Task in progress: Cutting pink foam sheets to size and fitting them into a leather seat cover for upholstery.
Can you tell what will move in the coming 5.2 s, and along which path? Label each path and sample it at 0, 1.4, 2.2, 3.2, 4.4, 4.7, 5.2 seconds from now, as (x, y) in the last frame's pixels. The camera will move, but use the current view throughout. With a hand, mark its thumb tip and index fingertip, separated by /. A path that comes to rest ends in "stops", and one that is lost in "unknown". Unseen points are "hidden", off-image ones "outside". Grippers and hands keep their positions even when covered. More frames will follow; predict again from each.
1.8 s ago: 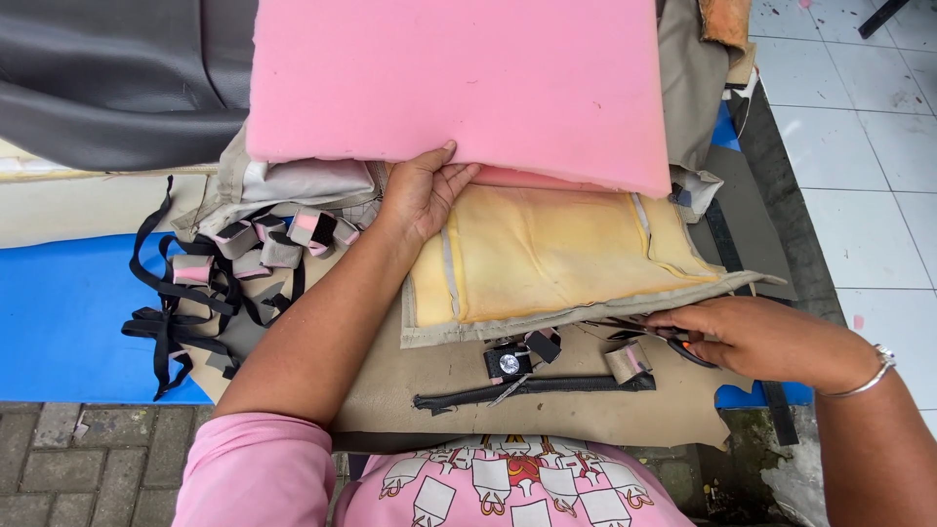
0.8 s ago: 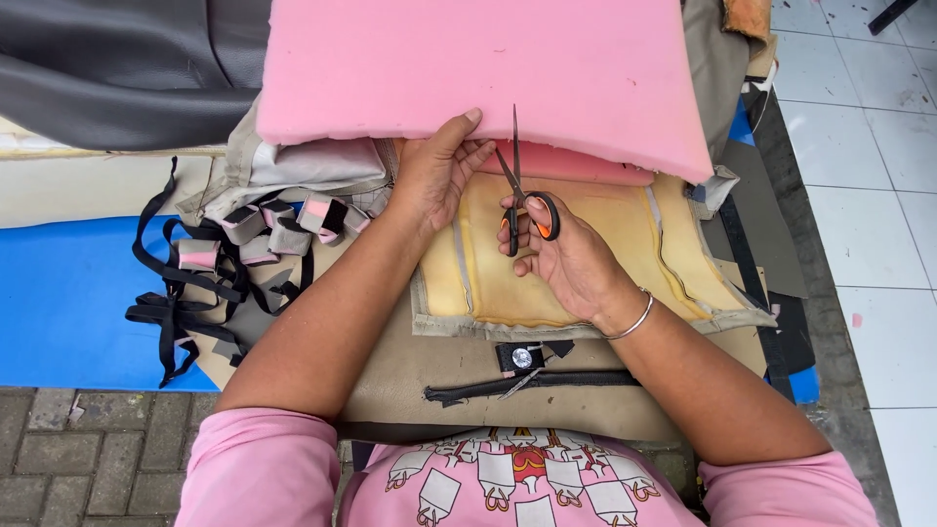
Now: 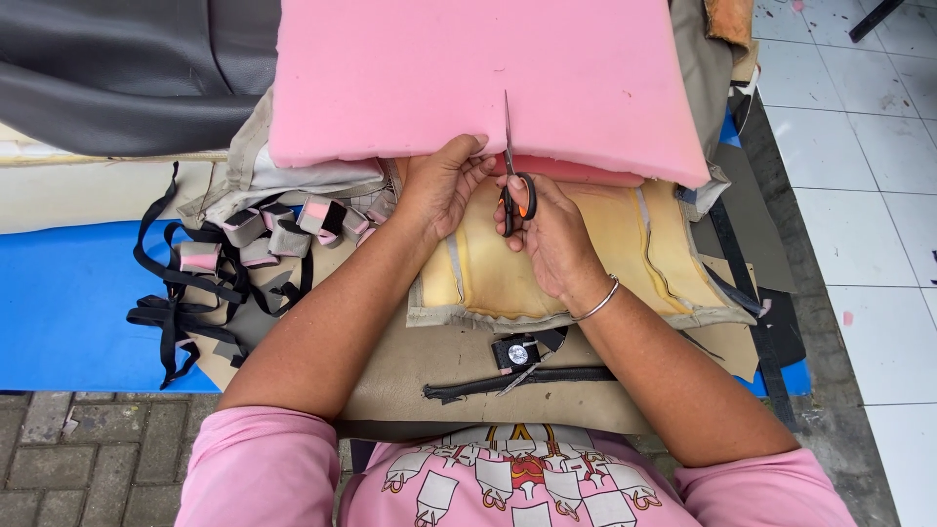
black and orange scissors: (512, 176) (519, 166) (587, 183) (526, 129) (530, 107) (590, 42) (557, 208)
pink foam sheet: (482, 76) (486, 25) (484, 19) (487, 19) (495, 20) (518, 20) (522, 138)
left hand: (486, 140)/(479, 140) (506, 167)/(494, 166) (485, 150)/(475, 152) (495, 151)/(492, 157) (505, 184)/(501, 187) (507, 173)/(512, 168) (547, 421)/(577, 399)
right hand: (510, 176)/(501, 180) (518, 152)/(515, 169) (615, 186)/(562, 184) (533, 125)/(516, 140) (518, 110)/(514, 106) (580, 51)/(567, 50) (557, 215)/(548, 222)

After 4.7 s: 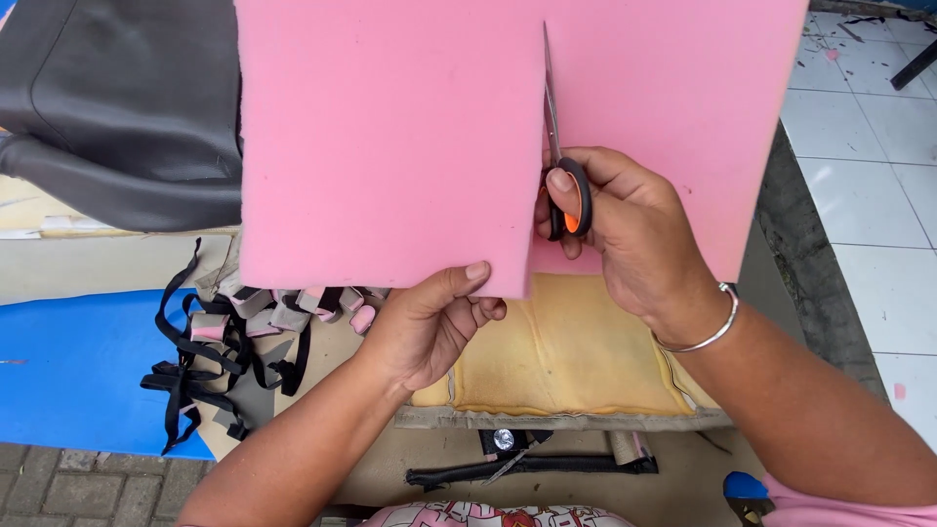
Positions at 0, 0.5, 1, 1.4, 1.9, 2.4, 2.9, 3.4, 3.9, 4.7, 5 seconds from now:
black and orange scissors: (559, 161) (549, 292) (569, 286) (556, 270) (554, 276) (547, 266) (546, 240) (540, 213) (532, 196) (522, 156) (518, 157)
pink foam sheet: (498, 132) (514, 223) (518, 211) (514, 217) (508, 218) (499, 219) (493, 216) (490, 214) (483, 213) (472, 221) (463, 229)
left hand: (486, 271)/(495, 263) outside/(549, 513) (392, 206)/(333, 178) (403, 233)/(373, 189) (394, 235)/(372, 190) (389, 238)/(371, 191) (390, 245)/(376, 202) (396, 247)/(383, 212) (395, 247)/(385, 215) stops
right hand: (548, 172)/(540, 165) (548, 301)/(541, 305) (565, 291)/(556, 281) (555, 272)/(545, 283) (553, 278)/(548, 279) (541, 269)/(537, 267) (542, 244)/(538, 244) (535, 218)/(529, 220) (522, 201)/(522, 200) (517, 160)/(518, 165) (513, 161)/(515, 164)

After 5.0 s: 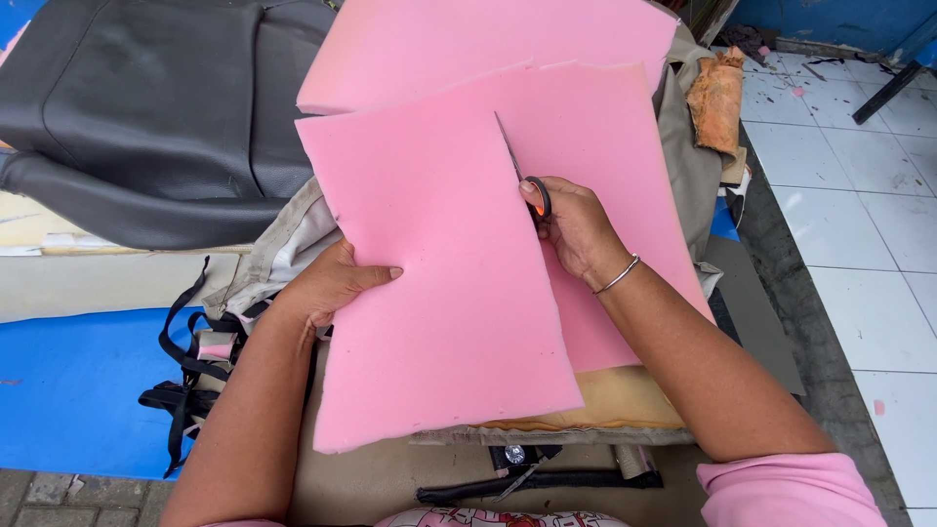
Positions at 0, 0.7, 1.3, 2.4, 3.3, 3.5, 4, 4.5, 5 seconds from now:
black and orange scissors: (524, 181) (518, 161) (509, 131) (625, 114) (530, 243) (527, 250) (545, 245) (543, 308) (534, 284)
pink foam sheet: (468, 249) (441, 263) (435, 272) (421, 245) (553, 282) stops
pink foam sheet with slanted edge: (483, 35) (483, 35) (483, 35) (483, 35) (490, 38) (481, 16) (390, 36) (525, 150) (495, 134)
left hand: (405, 273)/(398, 241) (405, 278)/(400, 248) (406, 285)/(405, 253) (372, 247)/(358, 203) (438, 87)/(430, 102) (419, 49)/(406, 32) (379, 43)/(371, 27) (467, 204)/(456, 195) (446, 187)/(429, 177)
right hand: (520, 185)/(520, 188) (511, 163)/(513, 167) (503, 135)/(508, 145) (620, 115)/(610, 113) (533, 268)/(525, 244) (533, 276)/(523, 250) (550, 261)/(531, 245) (552, 317)/(524, 312) (532, 295)/(515, 284)

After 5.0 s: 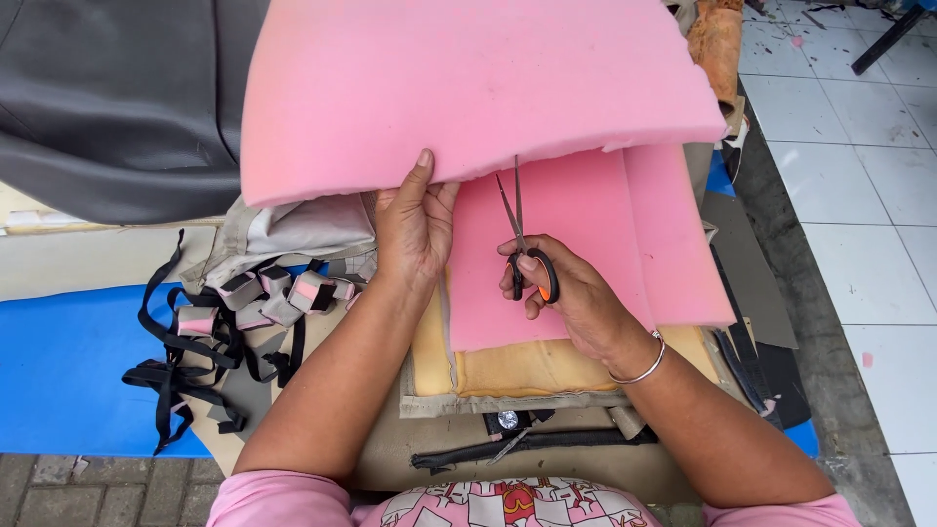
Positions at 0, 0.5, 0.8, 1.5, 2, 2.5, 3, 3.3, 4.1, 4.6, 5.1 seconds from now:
black and orange scissors: (524, 246) (512, 212) (506, 220) (502, 225) (509, 221) (519, 224) (526, 220) (524, 214) (527, 212) (523, 210) (574, 178)
pink foam sheet with slanted edge: (476, 81) (458, 80) (459, 89) (454, 96) (463, 101) (476, 107) (474, 106) (484, 102) (469, 103) (465, 93) (457, 96)
left hand: (427, 146)/(409, 135) (469, 153)/(458, 156) (472, 158)/(458, 156) (480, 169)/(467, 168) (493, 185)/(480, 183) (499, 188)/(492, 187) (525, 204)/(514, 195) (458, 157)/(460, 159) (488, 185)/(470, 165) (468, 179)/(447, 157) (460, 174)/(440, 158)
right hand: (522, 257)/(504, 247) (506, 218)/(496, 222) (500, 225)/(489, 227) (497, 231)/(488, 228) (508, 230)/(499, 223) (515, 230)/(506, 224) (520, 230)/(515, 223) (520, 224)/(509, 215) (525, 222)/(525, 216) (523, 216)/(521, 218) (590, 187)/(562, 181)

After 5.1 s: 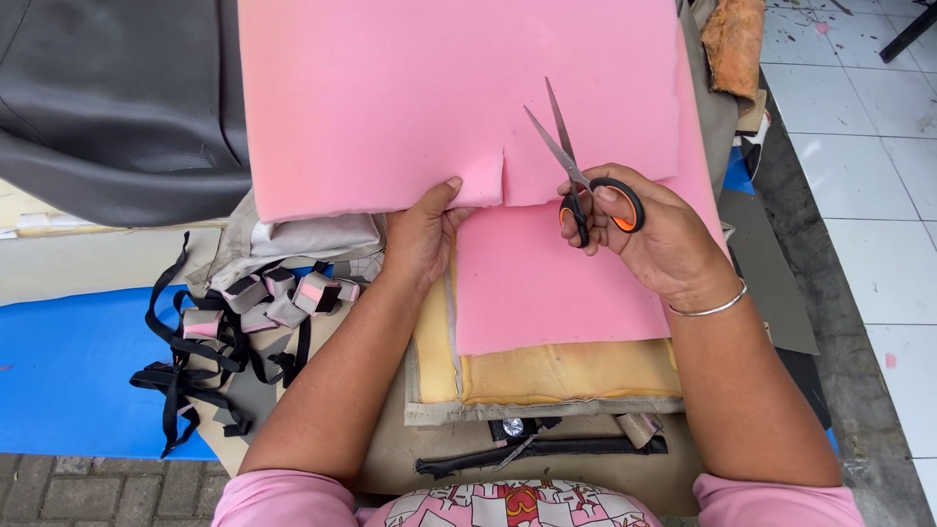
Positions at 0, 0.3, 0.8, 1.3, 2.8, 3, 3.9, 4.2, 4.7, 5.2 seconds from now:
black and orange scissors: (583, 181) (558, 194) (534, 191) (532, 189) (525, 129) (529, 121) (584, 127) (577, 128) (576, 126) (572, 135)
pink foam sheet with slanted edge: (461, 95) (479, 88) (471, 87) (459, 77) (459, 54) (475, 52) (521, 99) (506, 105) stops
left hand: (465, 175)/(445, 159) (440, 177)/(442, 167) (468, 183)/(464, 170) (488, 186)/(478, 165) (482, 186)/(476, 160) (484, 189)/(479, 162) (398, 168)/(374, 133) (409, 182)/(384, 143) (411, 192)/(391, 156) (382, 150)/(362, 126)
right hand: (599, 192)/(569, 184) (575, 206)/(547, 196) (543, 189)/(531, 194) (527, 191)/(525, 182) (509, 132)/(509, 128) (511, 125)/(513, 115) (578, 133)/(578, 129) (575, 132)/(571, 129) (574, 133)/(572, 128) (564, 146)/(567, 133)

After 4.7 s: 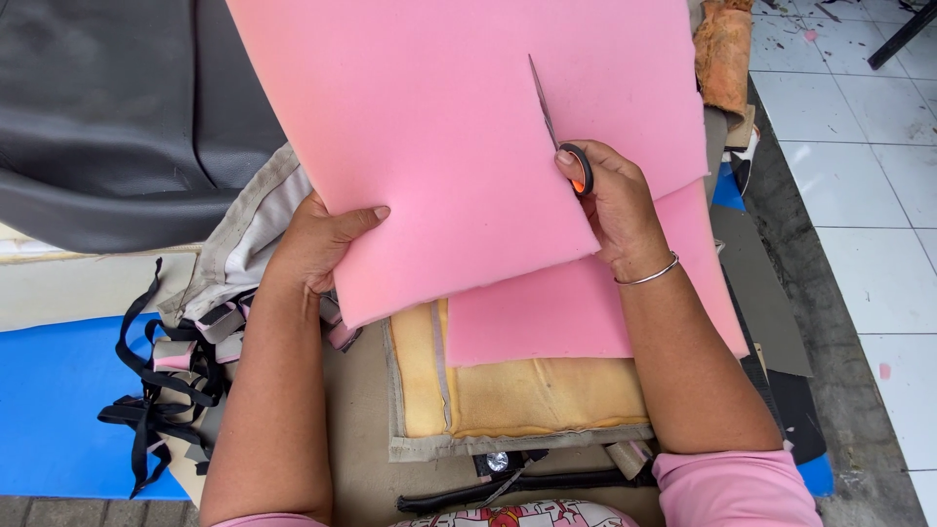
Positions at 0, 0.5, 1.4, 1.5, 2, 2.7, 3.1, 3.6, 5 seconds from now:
black and orange scissors: (562, 148) (558, 157) (553, 187) (546, 187) (549, 183) (540, 203) (549, 195) (553, 184) (534, 141)
pink foam sheet with slanted edge: (490, 129) (488, 128) (541, 137) (518, 151) (518, 154) (512, 156) (521, 148) (527, 151) (518, 148)
left hand: (393, 215)/(373, 178) (361, 175)/(341, 149) (378, 206)/(288, 151) (393, 223)/(308, 140) (484, 293)/(518, 218) (465, 287)/(521, 248) (470, 304)/(531, 273) (476, 325)/(536, 294) (480, 340)/(532, 308)
right hand: (560, 155)/(558, 150) (550, 168)/(553, 155) (549, 201)/(547, 196) (544, 201)/(544, 199) (546, 183)/(545, 189) (535, 206)/(535, 208) (541, 201)/(539, 194) (544, 193)/(546, 176) (520, 149)/(523, 139)

